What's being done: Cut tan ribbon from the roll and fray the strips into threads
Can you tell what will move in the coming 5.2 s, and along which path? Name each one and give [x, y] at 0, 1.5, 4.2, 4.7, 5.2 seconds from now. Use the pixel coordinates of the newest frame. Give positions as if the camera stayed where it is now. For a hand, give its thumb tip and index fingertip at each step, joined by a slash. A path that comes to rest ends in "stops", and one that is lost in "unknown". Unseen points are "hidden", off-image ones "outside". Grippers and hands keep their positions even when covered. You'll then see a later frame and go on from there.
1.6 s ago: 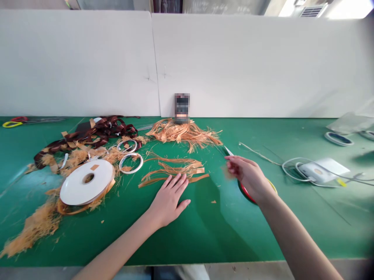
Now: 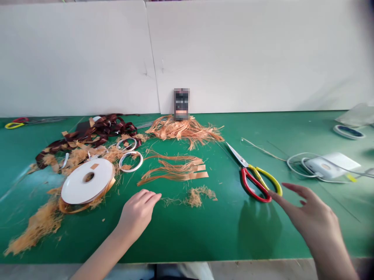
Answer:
red and yellow scissors: [251, 172] [233, 202] [236, 220] [228, 211] [221, 203]
tuft of loose tan threads: [195, 198] [175, 207] [146, 200] stops
left hand: [153, 199]/[162, 196] [167, 206]/[176, 207] [197, 189]/[195, 172] [191, 181]/[189, 166] [191, 181]/[190, 168]
right hand: [272, 187]/[280, 183] [238, 207]/[239, 193] [239, 218]/[229, 245] [226, 212]/[221, 235] [211, 197]/[223, 224]

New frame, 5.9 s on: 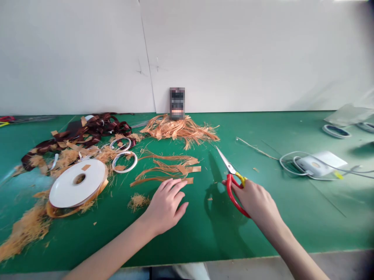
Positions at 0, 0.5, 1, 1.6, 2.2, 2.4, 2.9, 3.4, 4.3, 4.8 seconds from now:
tuft of loose tan threads: [139, 202] [139, 202] [139, 202] [152, 202] [150, 182] [149, 177] [147, 165] [147, 162] [113, 148] hidden
left hand: [187, 203]/[187, 199] [180, 172]/[182, 171] [182, 165]/[180, 165] [153, 193]/[154, 186] [124, 144]/[132, 146] [124, 133]/[130, 128] [147, 191]/[146, 192] [150, 178]/[157, 169] [112, 142]/[117, 146] [181, 173]/[182, 161]
right hand: [226, 177]/[237, 192] [211, 168]/[212, 165] [189, 172]/[184, 165] [189, 173]/[185, 165] [204, 162]/[200, 160] [204, 162]/[200, 159] [189, 178]/[191, 160] [188, 178]/[191, 162] [188, 178]/[191, 162] [192, 177]/[194, 161]

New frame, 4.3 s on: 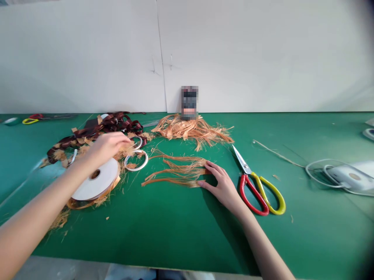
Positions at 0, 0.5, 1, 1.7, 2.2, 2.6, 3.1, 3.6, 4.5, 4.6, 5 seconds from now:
left hand: [125, 141]/[130, 144] [193, 175]/[194, 163] [201, 186]/[199, 170] [205, 178]/[206, 163] [205, 179]/[207, 167] [204, 180]/[204, 169] [201, 178]/[200, 168] [205, 184]/[205, 173] [203, 181]/[204, 173] [201, 180]/[204, 175] [205, 182]/[207, 173]
right hand: [199, 181]/[202, 164] [204, 180]/[206, 164] [208, 173]/[206, 162] [216, 167]/[207, 162] [211, 170]/[205, 167] [210, 171]/[204, 166] [211, 171]/[205, 165] [209, 172]/[203, 163] [209, 172]/[204, 171] stops

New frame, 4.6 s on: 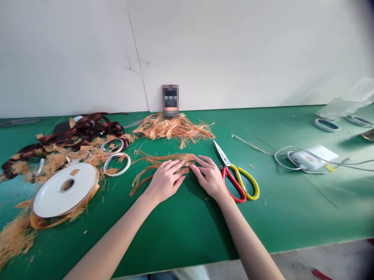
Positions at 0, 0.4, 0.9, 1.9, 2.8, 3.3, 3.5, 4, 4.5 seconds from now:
white spool of tan ribbon: [66, 187] [66, 187] [66, 187] [61, 191] [70, 192] [64, 182] [66, 178] [68, 174] [67, 174]
long tan ribbon strip: hidden hidden hidden hidden [107, 232] [104, 227] [115, 221] [139, 211] [174, 199]
left hand: [185, 177]/[188, 172] [189, 179]/[191, 169] [181, 170]/[184, 159] [81, 221]/[89, 220] [98, 206]/[112, 194] [92, 177]/[98, 167] [95, 169]/[100, 159] [97, 164]/[97, 156] [98, 163]/[96, 156]
right hand: [193, 168]/[188, 169] [192, 168]/[187, 168] [206, 158]/[198, 153] [207, 157]/[199, 159] [124, 236]/[119, 241] [136, 241]/[128, 241] [155, 232]/[146, 232] [191, 215]/[183, 217] [226, 199]/[223, 201]

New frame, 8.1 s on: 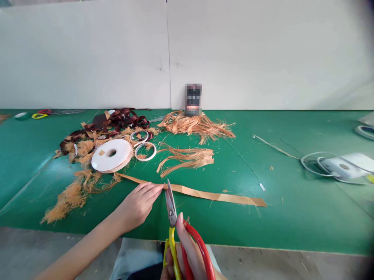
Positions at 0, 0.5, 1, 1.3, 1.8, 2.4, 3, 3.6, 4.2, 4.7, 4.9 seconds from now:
red and yellow scissors: hidden [176, 235] [223, 194] [231, 184] [238, 171] [244, 157] stops
long tan ribbon strip: [216, 197] [216, 197] [216, 197] [186, 154] [173, 136] [186, 155] [184, 160] [187, 166] [181, 164] stops
left hand: [151, 199]/[165, 192] [149, 194]/[160, 186] [152, 167]/[150, 150] [191, 147]/[187, 135] [177, 112]/[179, 121] [198, 121]/[197, 132] [204, 122]/[203, 121] [199, 117]/[196, 127] [205, 130]/[200, 124] stops

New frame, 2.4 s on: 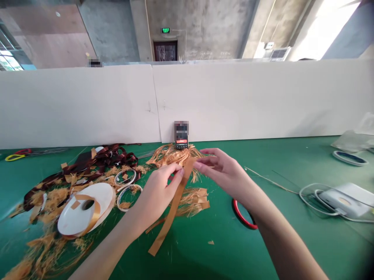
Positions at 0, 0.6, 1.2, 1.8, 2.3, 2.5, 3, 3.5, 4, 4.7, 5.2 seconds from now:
long tan ribbon strip: [174, 208] [171, 217] [175, 225] [168, 222] [167, 220] [169, 222] [173, 227] [172, 227] [175, 225] stops
left hand: [183, 170]/[183, 181] [188, 175]/[187, 171] [181, 169]/[180, 179] [190, 181]/[185, 171] [191, 182]/[186, 171] [192, 183]/[187, 173] [197, 185]/[192, 175] [197, 186]/[192, 176] [196, 183]/[190, 173] stops
right hand: [196, 161]/[199, 154] [188, 179]/[192, 164] [186, 179]/[189, 167] [187, 172]/[191, 177] [195, 163]/[196, 168] [203, 157]/[202, 163] [194, 168]/[195, 173] [205, 154]/[198, 160] [191, 169]/[191, 176] [200, 157]/[198, 167] [190, 172]/[189, 178]

